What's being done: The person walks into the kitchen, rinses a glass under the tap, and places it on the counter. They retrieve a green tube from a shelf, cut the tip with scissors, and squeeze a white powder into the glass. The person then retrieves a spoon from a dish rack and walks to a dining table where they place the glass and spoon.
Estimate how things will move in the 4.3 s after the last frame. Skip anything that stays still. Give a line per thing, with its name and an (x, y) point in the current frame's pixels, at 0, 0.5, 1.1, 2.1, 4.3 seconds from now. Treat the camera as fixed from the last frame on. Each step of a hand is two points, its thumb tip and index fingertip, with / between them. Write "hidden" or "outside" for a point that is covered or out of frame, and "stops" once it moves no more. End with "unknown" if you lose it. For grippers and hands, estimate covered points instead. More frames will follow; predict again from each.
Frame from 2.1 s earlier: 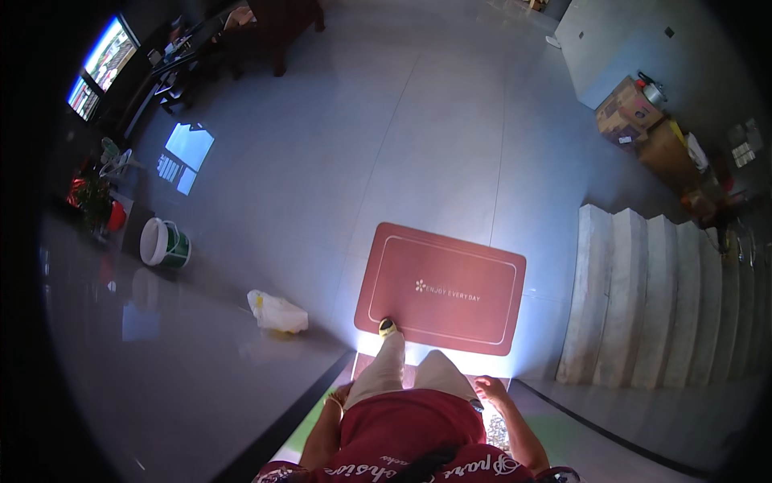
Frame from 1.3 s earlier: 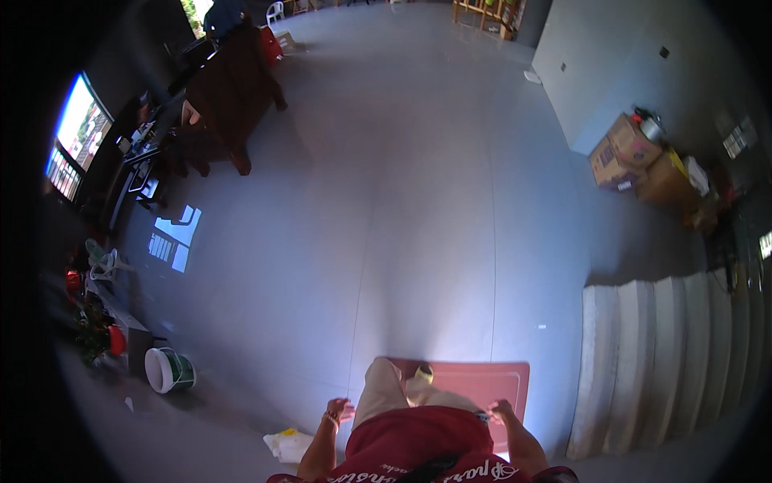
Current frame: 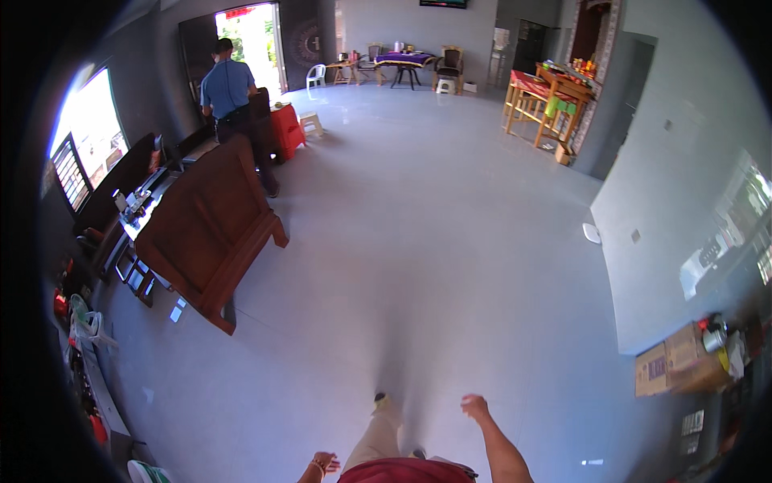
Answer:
left hand: (334, 455)/(337, 459) (338, 323)/(335, 324) (356, 231)/(356, 236) (354, 137)/(355, 141) (338, 81)/(338, 83)
right hand: (460, 407)/(461, 400) (453, 360)/(456, 361) (446, 220)/(446, 221) (414, 152)/(413, 153) (372, 95)/(373, 96)

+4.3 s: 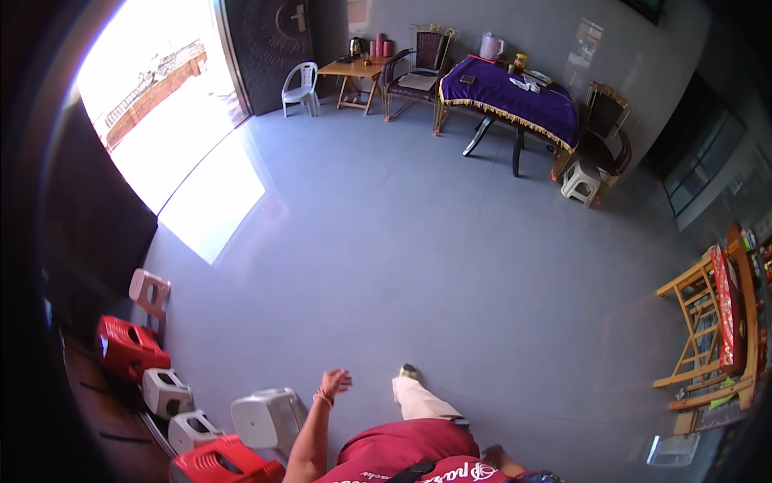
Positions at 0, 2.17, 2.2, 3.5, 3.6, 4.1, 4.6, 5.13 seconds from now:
left hand: (340, 374)/(343, 377) (324, 95)/(324, 100) (328, 93)/(328, 97) (335, 73)/(336, 77) (336, 73)/(337, 76) (332, 70)/(333, 73) (319, 78)/(318, 81) (353, 75)/(352, 77)
right hand: (482, 455)/(483, 453) (388, 116)/(388, 118) (389, 116)/(388, 118) (374, 63)/(377, 63) (373, 62)/(376, 63) (367, 54)/(368, 56) (358, 53)/(356, 55) (362, 54)/(359, 57)

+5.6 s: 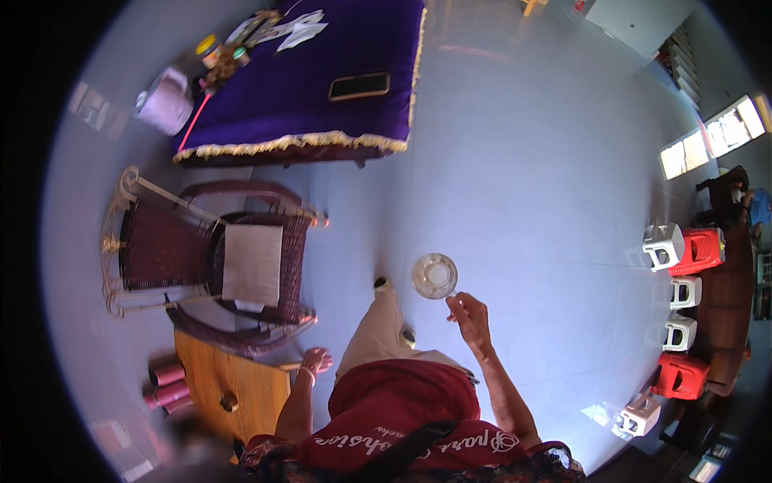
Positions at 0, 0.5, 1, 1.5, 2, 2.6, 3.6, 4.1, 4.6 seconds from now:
clear glass mug: (434, 275) (532, 189) (591, 127) (591, 70) (602, 53) hidden outside outside outside
left hand: (326, 350)/(327, 352) (408, 211)/(405, 216) outside/(620, 4) outside outside outside outside outside outside
right hand: (450, 299)/(454, 313) (534, 213)/(526, 226) (593, 140)/(587, 150) (595, 79)/(591, 84) (605, 60)/(604, 65) (580, 12)/(580, 15) outside outside outside

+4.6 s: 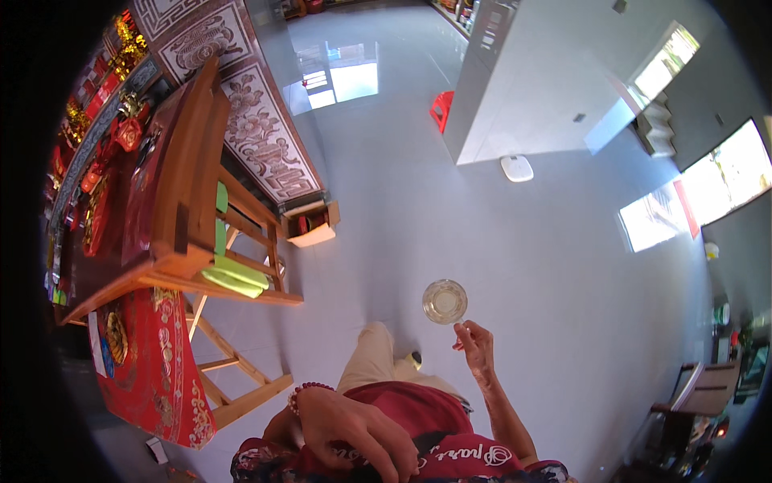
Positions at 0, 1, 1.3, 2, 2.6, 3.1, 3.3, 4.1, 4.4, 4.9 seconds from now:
clear glass mug: (444, 302) (437, 64) (411, 25) (416, 2) outside outside outside outside outside outside
left hand: (362, 468)/outside outside outside outside outside outside outside outside outside outside
right hand: (458, 325)/(459, 340) (444, 69)/(446, 77) (419, 28)/(421, 33) (420, 3)/(421, 6) outside outside outside outside outside outside

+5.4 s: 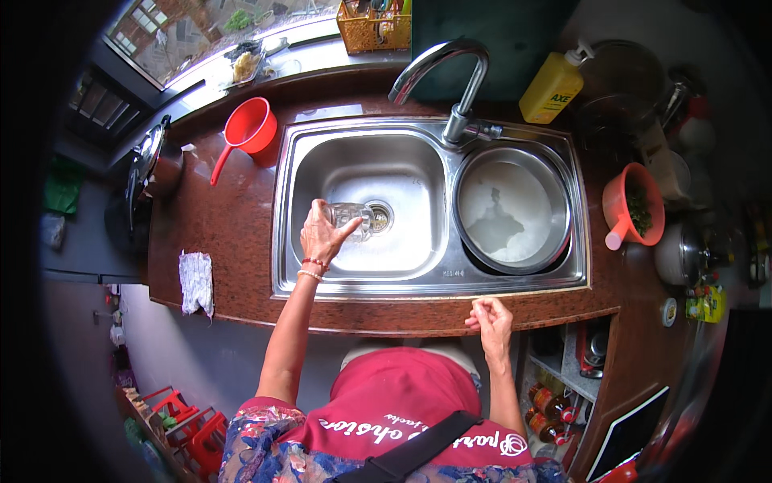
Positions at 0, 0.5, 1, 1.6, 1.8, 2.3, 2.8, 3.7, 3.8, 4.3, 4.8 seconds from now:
clear glass mug: (349, 221) (377, 193) (399, 174) (392, 169) (381, 173) (375, 190) (367, 169) (371, 162) (367, 166) (377, 173) (362, 190)
left hand: (358, 220)/(325, 205) (347, 183)/(377, 192) (372, 166)/(405, 175) (371, 158)/(396, 160) (368, 166)/(369, 165) (361, 171)/(384, 185) (365, 163)/(356, 159) (366, 158)/(350, 153) (351, 157)/(357, 161) (377, 178)/(368, 176) (374, 200)/(349, 182)
right hand: (477, 305)/(474, 304) (496, 142)/(500, 137) (508, 126)/(504, 126) (401, 157)/(401, 158) (374, 153)/(366, 164) (388, 206)/(380, 193) (377, 164)/(366, 166) (383, 148)/(370, 155) (365, 171)/(358, 172) (387, 162)/(385, 163) (474, 147)/(496, 125)

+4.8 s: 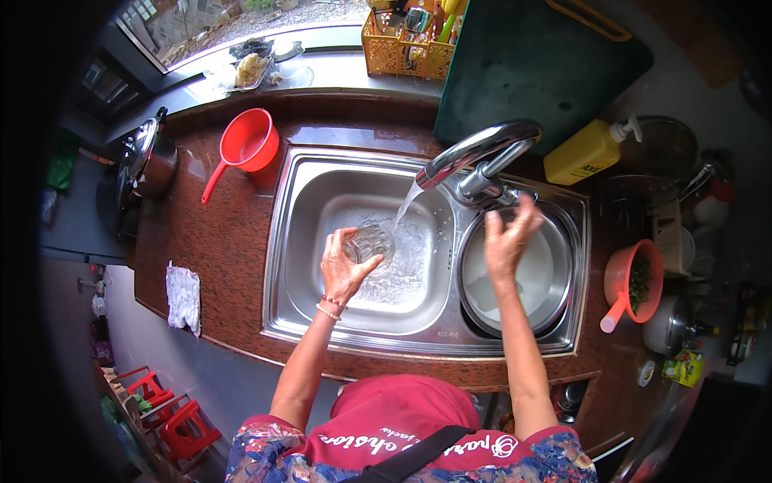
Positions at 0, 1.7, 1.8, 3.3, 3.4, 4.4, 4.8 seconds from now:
clear glass mug: (368, 244) (344, 276) (347, 273) (360, 270) (353, 268) (350, 241) (347, 265)
left hand: (380, 257)/(355, 232) (339, 286)/(357, 281) (341, 286)/(356, 280) (349, 292)/(357, 288) (343, 289)/(351, 285) (326, 291)/(335, 283) (315, 299)/(320, 291)
right hand: (495, 216)/(524, 197) (353, 292)/(358, 311) (352, 293)/(361, 310) (366, 311)/(372, 308) (362, 307)/(369, 306) (364, 284)/(369, 284) (362, 296)/(366, 293)

